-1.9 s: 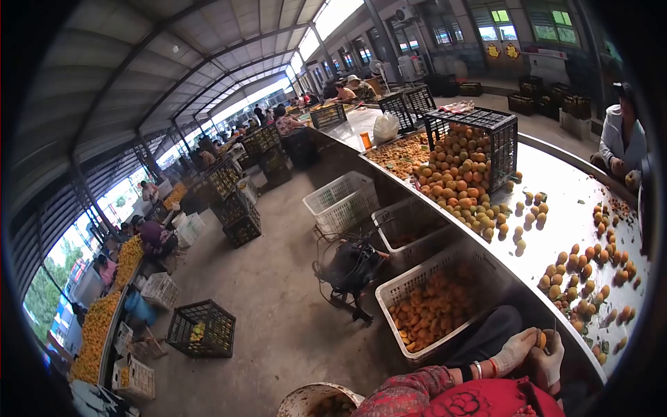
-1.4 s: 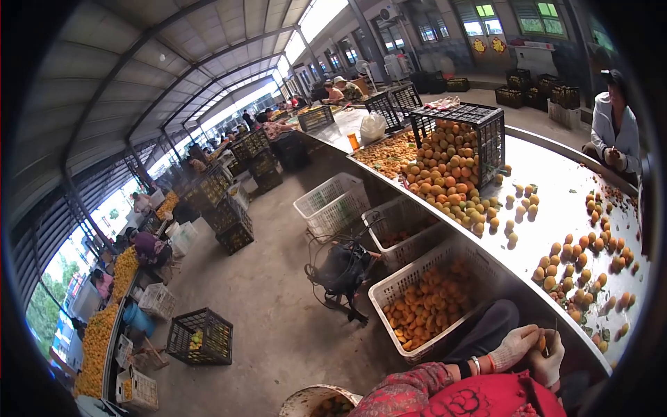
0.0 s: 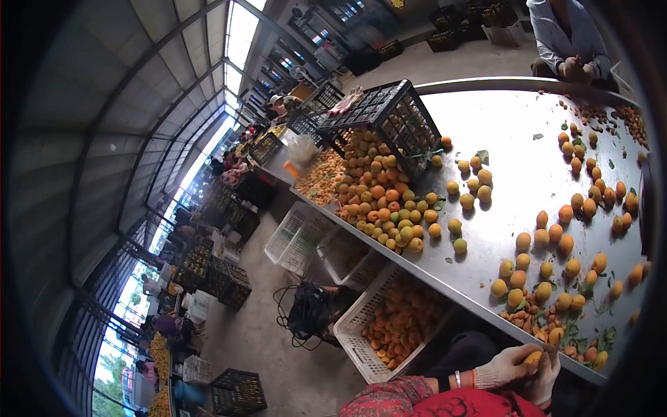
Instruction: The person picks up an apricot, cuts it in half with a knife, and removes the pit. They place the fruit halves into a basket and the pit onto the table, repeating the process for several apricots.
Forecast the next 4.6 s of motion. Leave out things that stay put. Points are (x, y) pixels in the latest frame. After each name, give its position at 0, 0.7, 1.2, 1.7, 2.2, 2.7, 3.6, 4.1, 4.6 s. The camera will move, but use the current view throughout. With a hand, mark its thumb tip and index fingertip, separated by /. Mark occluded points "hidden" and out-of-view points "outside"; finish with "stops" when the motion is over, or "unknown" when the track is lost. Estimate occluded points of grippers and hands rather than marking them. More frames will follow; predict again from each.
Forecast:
curved knife with red handle and scoop end: (555, 354) (537, 377) (520, 396) (514, 407) outside outside (534, 410) (540, 409) (577, 338)
orange apricot: (534, 361) (506, 380) (495, 402) (485, 412) (481, 411) outside outside (496, 412) (499, 401)
left hand: (535, 365)/(543, 352) (504, 394)/(515, 369) (481, 410)/(508, 379) outside/(504, 399) outside/(496, 400) outside/(497, 410) outside/(504, 416) (505, 407)/(503, 410) (507, 391)/(511, 393)
right hand: (548, 354)/(539, 352) (522, 382)/(519, 376) (501, 400)/(502, 396) (502, 404)/(498, 402) outside outside (551, 389)/(538, 396) (519, 410)/(523, 407) (569, 343)/(576, 340)

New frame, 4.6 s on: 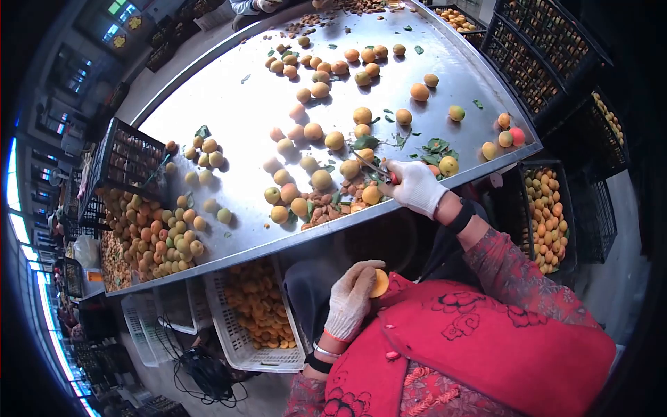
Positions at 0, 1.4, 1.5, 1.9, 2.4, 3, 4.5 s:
curved knife with red handle and scoop end: (388, 175) (398, 249) (403, 252) (397, 268) (386, 286) (379, 292) (385, 294)
orange apricot with leaf: (371, 194) (374, 251) (375, 252) (375, 261) (354, 272) (369, 281) (351, 275)
left hand: (370, 271)/(381, 267) (373, 280)/(350, 247) (373, 282)/(359, 252) (357, 295)/(371, 263) (325, 283)/(355, 273) (350, 311)/(363, 287) (337, 310)/(350, 270)
right hand: (383, 186)/(388, 177) (381, 261)/(374, 253) (385, 262)/(375, 249) (385, 285)/(370, 259) (381, 301)/(363, 278) (377, 309)/(365, 282) (387, 316)/(384, 292)

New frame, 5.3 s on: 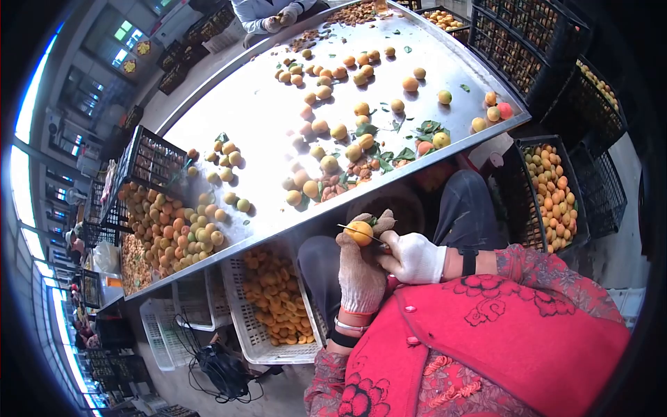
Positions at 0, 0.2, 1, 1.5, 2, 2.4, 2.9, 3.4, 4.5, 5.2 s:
curved knife with red handle and scoop end: (379, 241) (379, 240) (381, 237) (385, 233) (387, 231) (385, 229) (385, 232) hidden (397, 225) (397, 217)
orange apricot with leaf: (360, 232) (358, 232) (367, 227) (370, 225) (377, 224) (374, 223) (371, 230) (374, 240) (378, 228) (359, 238)
left hand: (340, 235)/(369, 215) (350, 237)/(362, 214) (354, 228)/(377, 211) (355, 224)/(380, 207) (364, 225)/(380, 210) (371, 223)/(384, 209) (375, 230)/(376, 212) (377, 236)/(378, 223) (377, 243)/(369, 220) (348, 235)/(354, 216)
right hand: (382, 260)/(381, 240) (381, 259)/(386, 243) (384, 254)/(385, 234) (384, 251)/(386, 233) (387, 250)/(390, 232) (382, 249)/(388, 230) (388, 250)/(389, 239) (385, 259)/(380, 258) (393, 237)/(382, 213) (384, 239)/(374, 212)

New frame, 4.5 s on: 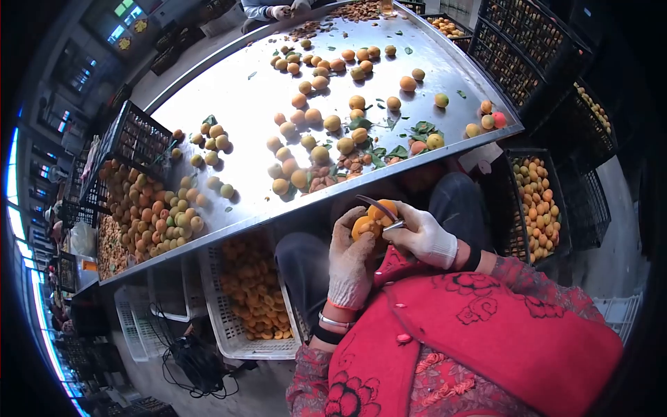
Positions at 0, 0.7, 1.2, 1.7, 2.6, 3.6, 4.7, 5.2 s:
curved knife with red handle and scoop end: (394, 219) (395, 211) (415, 175) (425, 169) (444, 173) (452, 130) (396, 178) (389, 202)
orange apricot with leaf: (373, 221) (353, 230) (373, 234) (388, 239) (401, 242) (254, 242) hidden hidden
yellow-green apricot: (435, 141) (435, 141) (435, 141) (435, 141) (435, 141) (435, 140) (386, 207) (382, 223)
left hand: (372, 236)/(363, 212) (342, 227)/(348, 207) (381, 243)/(374, 216) (399, 246)/(391, 224) (399, 225)/(409, 232) (258, 237)/(253, 229) (377, 213)/(380, 196) (387, 251)/(378, 216)
right hand: (389, 231)/(378, 206) (381, 232)/(372, 204) (381, 178)/(375, 152) (400, 162)/(396, 151) (435, 157)/(433, 161) (445, 133)/(448, 123) (387, 196)/(385, 191) (385, 217)/(385, 218)

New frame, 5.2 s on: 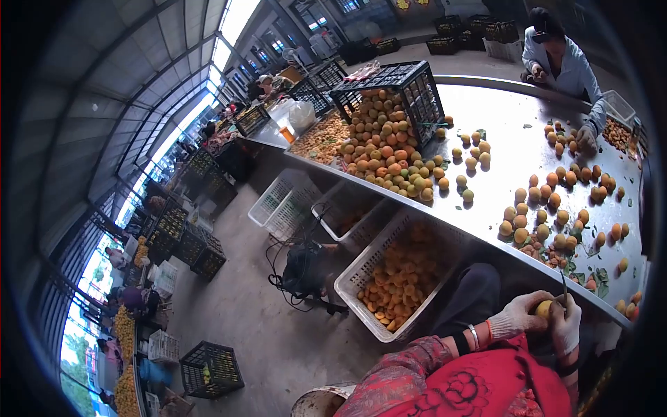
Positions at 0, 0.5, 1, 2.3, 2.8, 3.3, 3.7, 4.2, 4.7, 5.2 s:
curved knife with red handle and scoop end: (565, 297) (601, 304) (580, 317) (546, 304) (566, 309) (560, 315) (552, 309) (552, 313) (549, 320) (551, 312)
yellow-green apricot: (545, 310) (560, 308) (552, 304) (534, 307) (547, 300) (546, 308) (536, 312) (542, 293) (548, 293) (558, 289)
left hand: (542, 324)/(554, 300) (558, 327)/(569, 293) (552, 319)/(560, 291) (535, 316)/(544, 291) (549, 315)/(557, 288) (548, 325)/(556, 295) (539, 326)/(544, 298) (546, 307)/(551, 279) (552, 307)/(555, 280) (560, 282)/(564, 275)
right hand: (556, 304)/(555, 306) (594, 298)/(590, 301) (576, 324)/(564, 327) (542, 307)/(537, 310) (560, 316)/(557, 316) (552, 321)/(558, 324) (544, 315)/(544, 315) (545, 321)/(547, 326) (540, 328)/(547, 329) (542, 320)/(551, 308)

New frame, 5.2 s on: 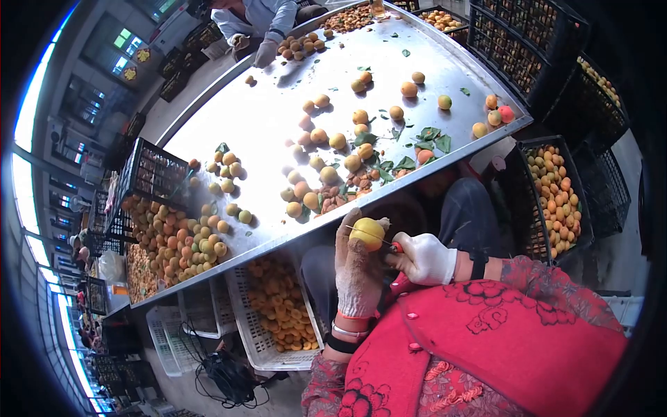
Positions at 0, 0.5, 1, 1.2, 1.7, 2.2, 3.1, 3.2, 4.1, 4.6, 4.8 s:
curved knife with red handle and scoop end: (392, 245) (393, 245) (393, 246) (393, 246) (394, 244) (392, 242) (399, 246) (399, 248) (402, 255) stops
yellow-green apricot: (367, 235) (371, 234) (367, 235) (364, 232) (362, 232) (374, 236) (385, 242) (386, 243) (387, 247) stops
left hand: (354, 240)/(362, 214) (359, 240)/(367, 212) (340, 234)/(368, 215) (340, 234)/(369, 213) (333, 228)/(378, 219) (366, 237)/(373, 220) (393, 244)/(388, 227) (392, 244)/(388, 228) (395, 257)/(391, 232) (396, 263)/(389, 235) (396, 265)/(389, 237)
right hand: (389, 263)/(389, 241) (389, 258)/(400, 249) (390, 263)/(399, 249) (391, 261)/(401, 249) (391, 260)/(396, 248) (391, 258)/(395, 242) (396, 263)/(388, 227) (394, 265)/(386, 229) (400, 272)/(390, 233) (398, 276)/(383, 236) (396, 277)/(381, 236)

